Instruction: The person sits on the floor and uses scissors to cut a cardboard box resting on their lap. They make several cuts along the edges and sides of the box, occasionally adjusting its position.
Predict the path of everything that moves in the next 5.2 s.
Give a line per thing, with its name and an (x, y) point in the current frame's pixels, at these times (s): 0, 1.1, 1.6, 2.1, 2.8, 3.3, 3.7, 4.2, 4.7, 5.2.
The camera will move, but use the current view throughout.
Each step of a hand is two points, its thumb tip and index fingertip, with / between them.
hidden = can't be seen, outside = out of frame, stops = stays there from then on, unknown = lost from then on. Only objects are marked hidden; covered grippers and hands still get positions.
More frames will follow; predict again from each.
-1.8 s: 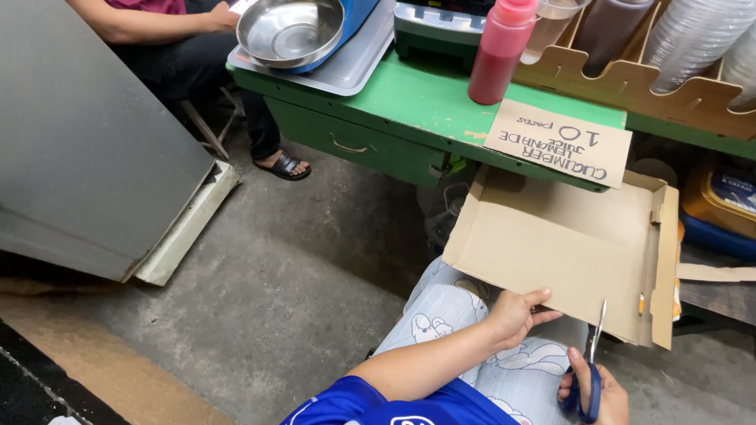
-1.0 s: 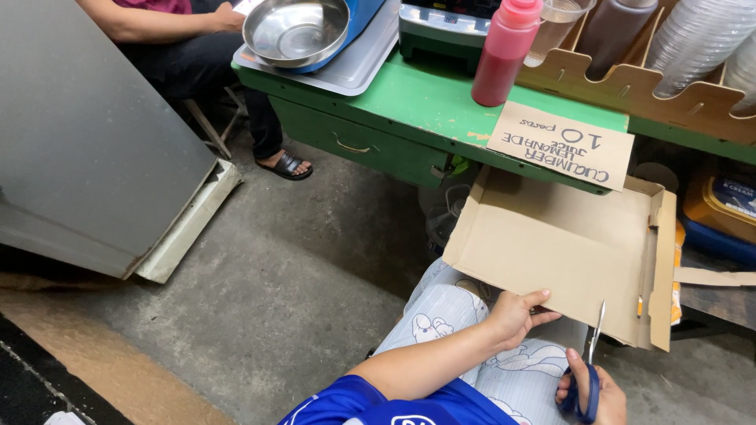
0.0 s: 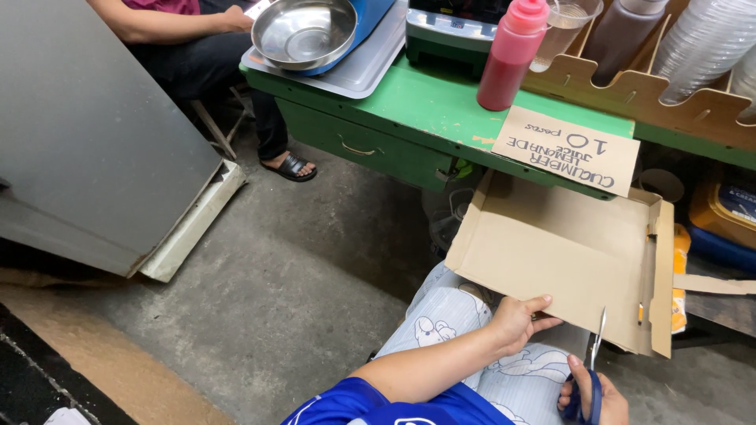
flat brown cardboard box: (565, 256) (558, 255) (557, 256) (556, 257) (552, 260) stops
left hand: (551, 297)/(555, 286) (546, 296)/(550, 287) (546, 297)/(551, 292) (544, 299)/(546, 287) (540, 303)/(543, 300) (540, 303)/(541, 306) stops

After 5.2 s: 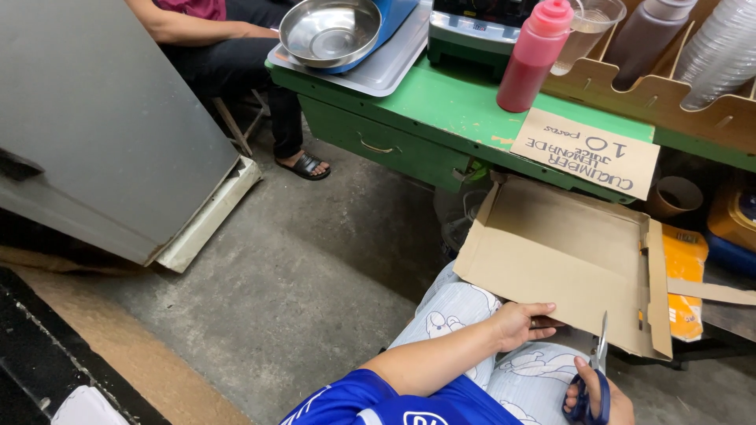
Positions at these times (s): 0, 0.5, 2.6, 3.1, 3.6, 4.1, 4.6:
blue-handled scissors: (597, 365) (597, 365) hidden hidden (587, 409) (588, 362) (588, 363)

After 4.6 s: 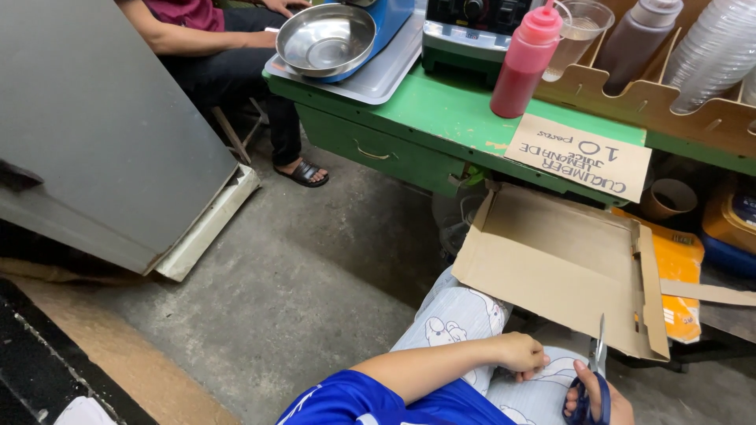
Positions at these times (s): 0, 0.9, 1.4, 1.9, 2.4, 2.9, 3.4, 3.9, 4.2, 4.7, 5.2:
blue-handled scissors: (594, 366) (596, 365) (595, 365) (594, 366) (595, 364) (595, 366) (595, 367) (596, 367) (595, 366) (594, 366) (613, 382)
left hand: (549, 359)/(538, 372) (546, 358)/(542, 371) (546, 358)/(543, 372) (545, 359)/(542, 372) (545, 359)/(542, 371) (543, 356)/(541, 371) (569, 344)/(562, 347) (580, 329)/(575, 336) (578, 314)/(574, 322) (580, 314)/(577, 323) (586, 329)/(586, 339)
right hand: (573, 358)/(570, 385) (574, 359)/(571, 385) (574, 359)/(571, 384) (573, 359)/(570, 384) (573, 358)/(570, 386) (572, 359)/(569, 384) (574, 361)/(571, 389) (574, 361)/(572, 390) (573, 360)/(572, 387) (573, 360)/(572, 384) (590, 374)/(587, 408)

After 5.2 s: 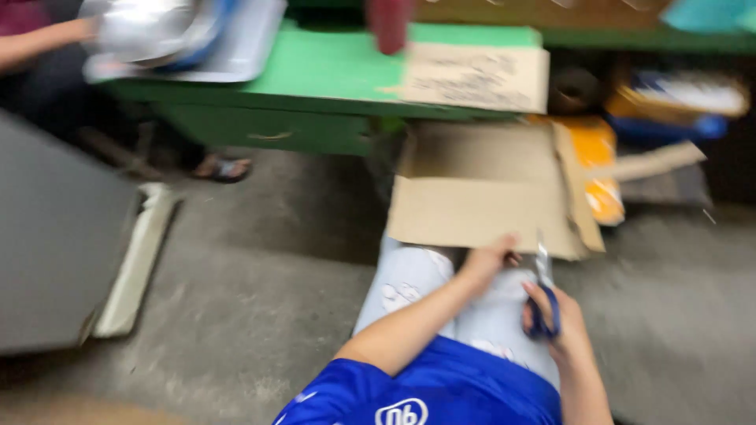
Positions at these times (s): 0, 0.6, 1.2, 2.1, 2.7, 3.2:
flat brown cardboard box: (487, 191) (502, 181) (502, 183) (500, 178) (503, 185) (505, 185)
left hand: (516, 239)/(518, 248) (526, 243)/(520, 249) (528, 248)/(523, 255) (520, 246)/(518, 251) (523, 255)/(521, 263) (525, 253)/(523, 261)

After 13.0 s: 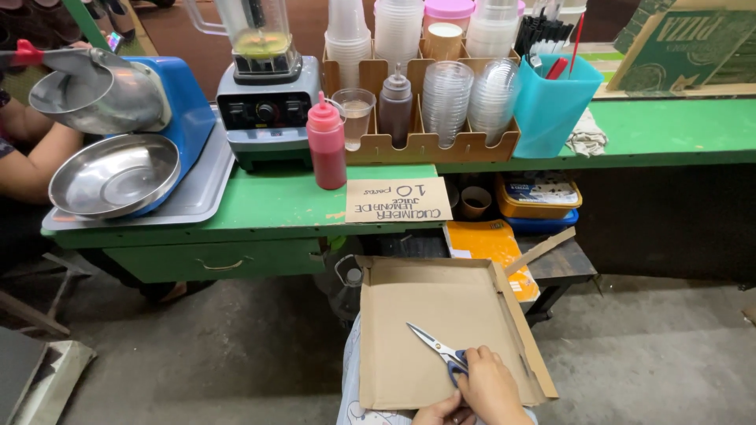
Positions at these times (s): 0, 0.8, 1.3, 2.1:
flat brown cardboard box: (442, 332) (420, 329) (422, 326) (422, 299)
blue-handled scissors: (449, 354) (559, 340) (550, 337) (536, 325)
left hand: (460, 389)/(466, 383) (428, 387)/(430, 376) (425, 376)/(434, 371) (450, 349)/(453, 346)
right hand: (463, 376)/(468, 365) (537, 353)/(541, 346) (526, 354)/(531, 352) (511, 354)/(514, 334)

